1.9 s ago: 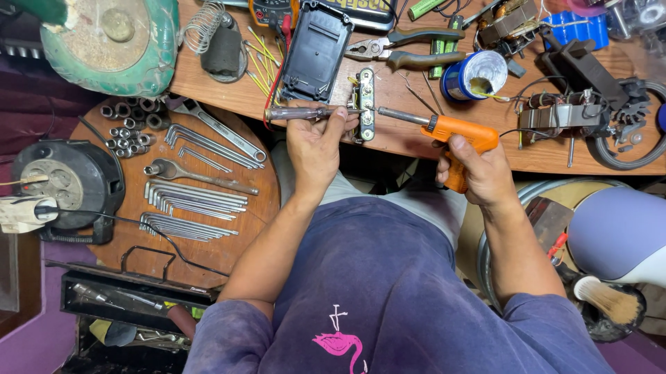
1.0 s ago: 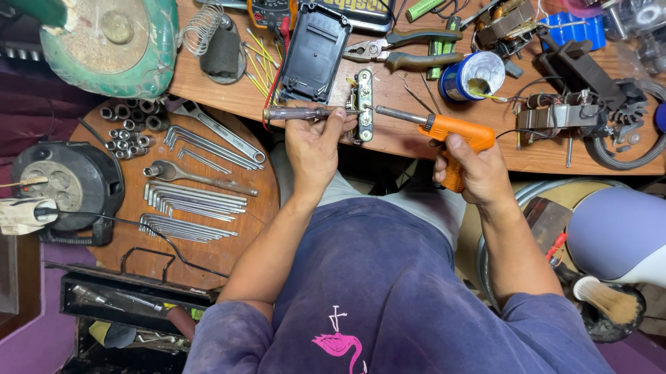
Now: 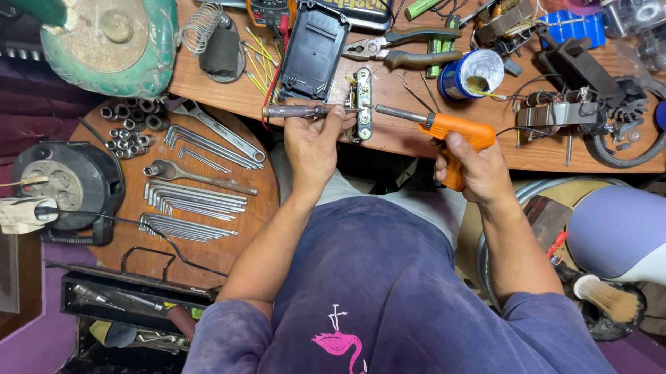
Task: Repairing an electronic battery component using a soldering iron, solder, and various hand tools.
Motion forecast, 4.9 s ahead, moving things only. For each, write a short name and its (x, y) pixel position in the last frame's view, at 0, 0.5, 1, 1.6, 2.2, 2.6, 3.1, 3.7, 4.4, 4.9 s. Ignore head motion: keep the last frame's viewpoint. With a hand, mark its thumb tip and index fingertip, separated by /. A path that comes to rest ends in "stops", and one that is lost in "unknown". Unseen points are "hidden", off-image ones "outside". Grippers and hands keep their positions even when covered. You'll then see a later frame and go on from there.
orange soldering gun: (446, 127) (446, 129) (450, 127) (469, 120) (452, 126) (451, 126) (457, 128) (418, 129) (406, 130) (407, 127)
translucent-handled screwdriver: (306, 110) (306, 110) (307, 111) (307, 110) (306, 108) (306, 110) (287, 118) (349, 82) (358, 71) (362, 68)
left hand: (342, 109)/(326, 105) (341, 108)/(325, 105) (340, 108)/(325, 103) (342, 108)/(326, 104) (340, 106)/(325, 101) (339, 106)/(324, 103) (322, 112)/(306, 109) (339, 105)/(353, 74) (342, 104)/(348, 87) (346, 104)/(365, 72)
right hand: (450, 140)/(441, 135) (447, 137)/(437, 134) (452, 137)/(442, 136) (473, 132)/(462, 131) (455, 139)/(445, 136) (454, 136)/(443, 134) (455, 143)/(439, 138) (389, 151)/(413, 134) (377, 152)/(400, 129) (375, 150)/(399, 129)

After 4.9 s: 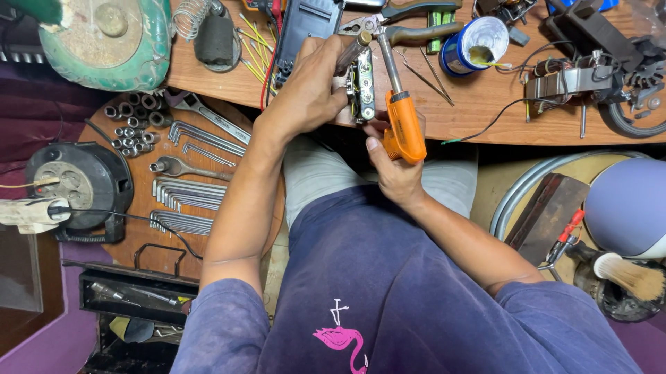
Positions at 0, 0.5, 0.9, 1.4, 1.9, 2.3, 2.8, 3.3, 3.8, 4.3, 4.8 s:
orange soldering gun: (403, 112) (410, 115) (413, 116) (438, 96) (431, 89) (436, 91) (463, 95) (466, 99) (468, 97) (468, 95) (463, 93)
translucent-handled screwdriver: (352, 53) (355, 54) (356, 54) (346, 88) (337, 100) (328, 100) (259, 33) (245, 78) (314, 61) (323, 11) (335, 9)
left hand: (337, 92)/(355, 57) (339, 97)/(354, 58) (347, 101)/(358, 52) (363, 104)/(333, 89) (369, 116)/(326, 109) (370, 115)/(323, 103) (265, 59)/(266, 65) (244, 88)/(240, 69) (312, 80)/(305, 60) (319, 20)/(312, 14) (317, 26)/(314, 10)
right hand: (371, 138)/(395, 115) (376, 140)/(401, 116) (379, 141)/(396, 116) (400, 124)/(419, 98) (394, 118)/(418, 92) (401, 120)/(428, 95) (423, 125)/(441, 97) (426, 126)/(446, 99) (429, 123)/(448, 96) (429, 124)/(445, 99) (426, 123)/(451, 97)

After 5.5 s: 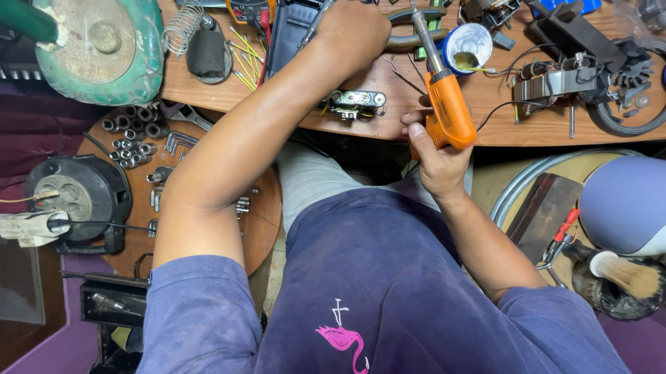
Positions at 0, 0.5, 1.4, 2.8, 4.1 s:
orange soldering gun: (446, 93) (449, 92) (446, 105) (445, 120) (430, 137)
thin solder wire: hidden hidden (374, 151) (339, 116) (340, 114)
left hand: (362, 33)/(367, 42) (361, 38)/(366, 45) (363, 166)/(349, 174) (334, 117)/(332, 117) (331, 121)/(327, 122)
right hand: (413, 124)/(432, 102) (417, 122)/(431, 100) (392, 143)/(411, 113) (440, 142)/(438, 145) (421, 155)/(425, 170)

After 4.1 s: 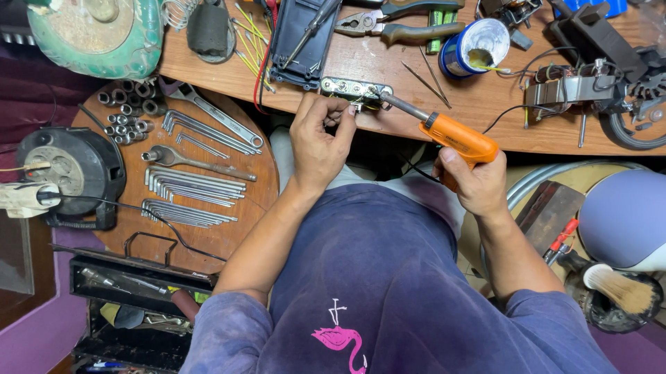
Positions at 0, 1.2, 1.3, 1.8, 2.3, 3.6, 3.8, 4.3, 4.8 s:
right hand: (439, 149)/(441, 165) (446, 148)/(443, 158) (448, 151)/(445, 158) (447, 148)/(442, 159) (452, 149)/(450, 149) (451, 150)/(449, 148) stops

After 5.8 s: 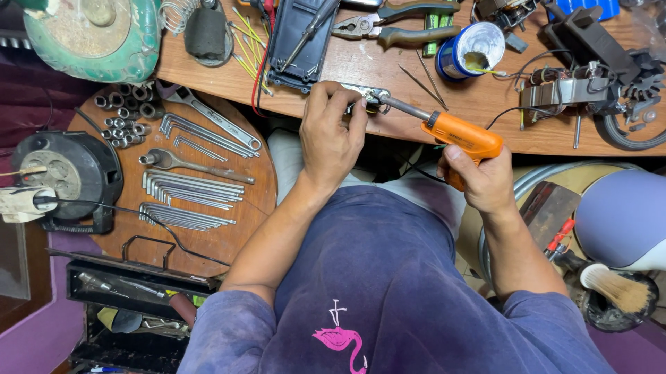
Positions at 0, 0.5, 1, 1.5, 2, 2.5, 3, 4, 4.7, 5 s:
orange soldering gun: (451, 129) (450, 128) (460, 126) (459, 116) (428, 75) (433, 93) (432, 96) (478, 94) (447, 103) (376, 109)
left hand: (360, 99)/(359, 99) (360, 98)/(360, 97) (358, 97)/(358, 95) (357, 100)/(357, 99) (351, 107)/(350, 102) (359, 84)/(359, 82) (356, 89)/(356, 84) (384, 50)/(403, 31) (453, 191)/(424, 104) (398, 158)/(381, 110)
right hand: (447, 149)/(446, 153) (447, 149)/(445, 151) (453, 147)/(452, 153) (453, 138)/(448, 133) (424, 98)/(416, 75) (427, 117)/(416, 94) (423, 119)/(417, 93) (468, 120)/(455, 98) (420, 142)/(437, 115) (368, 156)/(390, 102)

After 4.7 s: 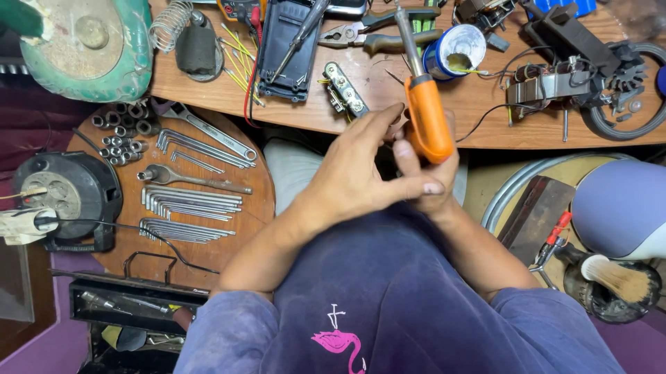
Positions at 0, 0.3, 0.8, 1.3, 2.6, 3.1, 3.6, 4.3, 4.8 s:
orange soldering gun: (426, 104) (356, 113) (294, 103) (297, 101) (315, 87) stops
yellow cotton swab: (473, 71) (473, 71) (475, 68) (473, 66) (387, 103) stops
left hand: (435, 190)/(403, 106) (381, 161)/(361, 114) (316, 115)/(303, 105) (315, 115)/(307, 104) (341, 101)/(305, 83) stops
right hand: (401, 143)/(417, 116) (350, 160)/(367, 106) (486, 65)/(493, 62) (500, 71)/(501, 67) (413, 97)/(415, 94) (409, 100)/(411, 96) stops

